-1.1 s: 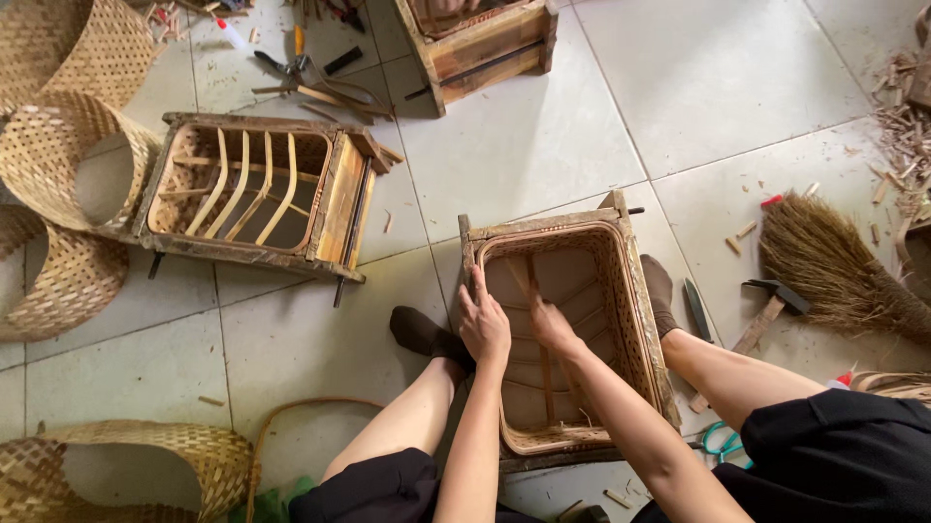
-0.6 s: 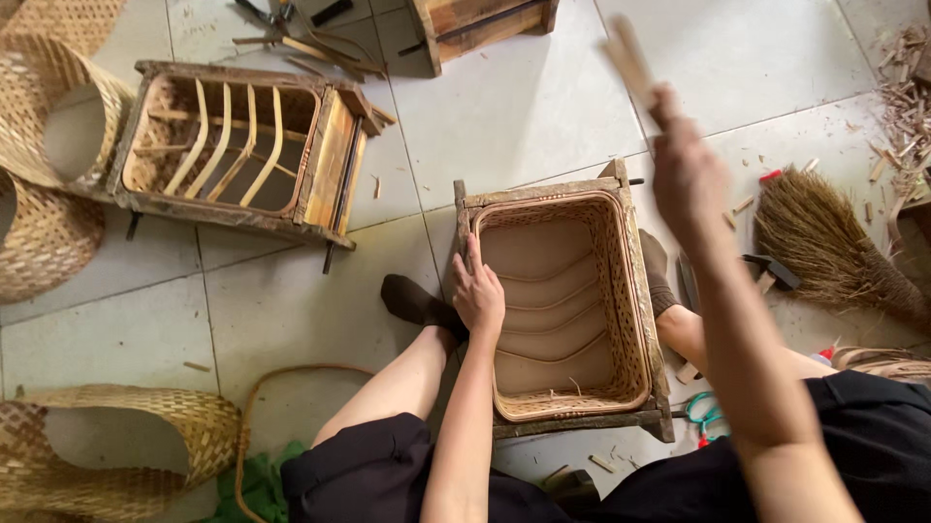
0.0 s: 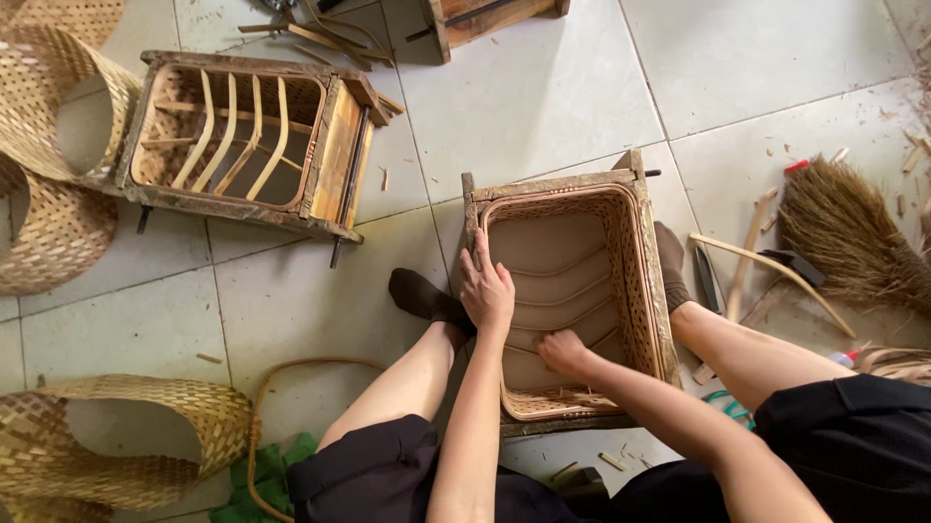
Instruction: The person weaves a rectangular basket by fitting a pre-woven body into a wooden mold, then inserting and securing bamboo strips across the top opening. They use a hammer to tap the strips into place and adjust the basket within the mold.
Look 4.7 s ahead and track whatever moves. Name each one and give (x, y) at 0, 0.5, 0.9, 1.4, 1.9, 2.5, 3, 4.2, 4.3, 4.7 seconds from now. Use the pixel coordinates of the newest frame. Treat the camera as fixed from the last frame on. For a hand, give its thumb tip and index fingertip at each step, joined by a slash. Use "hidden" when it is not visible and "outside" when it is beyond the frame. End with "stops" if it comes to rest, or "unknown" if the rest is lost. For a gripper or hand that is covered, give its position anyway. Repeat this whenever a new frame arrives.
bunch of short bent bamboo strips: (550, 317) (547, 321) (545, 323) (544, 312) (545, 292) (573, 308) (783, 298) stops
rectangular bamboo hoop: hidden hidden hidden hidden hidden hidden (550, 305) (550, 305) (550, 305) (558, 286)
left hand: (499, 265)/(475, 231) (492, 276)/(466, 240) (489, 282)/(461, 245) (489, 284)/(460, 247) (490, 284)/(461, 247) (528, 295)/(507, 255) (659, 409)/(604, 411) (607, 377)/(594, 362) (618, 391)/(603, 373) (643, 403)/(612, 351)
right hand: (537, 358)/(540, 347) (533, 357)/(532, 347) (528, 347)/(536, 349) (517, 317)/(516, 308) (512, 297)/(509, 286) (553, 323)/(556, 316) (626, 276)/(612, 267) (590, 222)/(592, 204) (595, 201)/(596, 189) (562, 187)/(548, 165)

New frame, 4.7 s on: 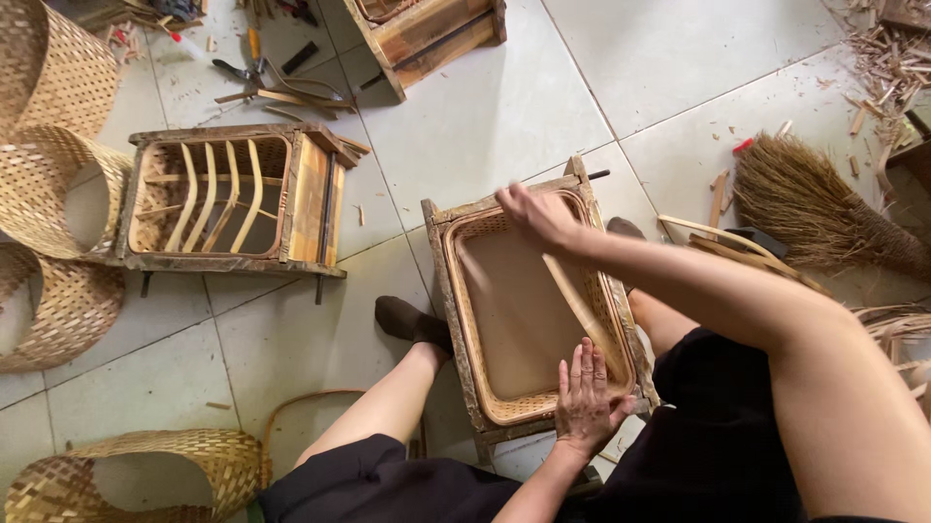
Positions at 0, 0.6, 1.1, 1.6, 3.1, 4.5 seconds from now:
rectangular bamboo hoop: (532, 291) (765, 186) (730, 237) stops
left hand: (634, 394)/(595, 346) (529, 432)/(535, 404) (488, 440)/(489, 416) (395, 299)/(385, 274) (420, 272)/(416, 279) (414, 279)/(416, 287)
right hand: (524, 196)/(508, 177) (815, 270)/(827, 271) (671, 366)/(673, 353) (636, 362)/(637, 350) (573, 263)/(581, 257) (568, 268)/(572, 263)

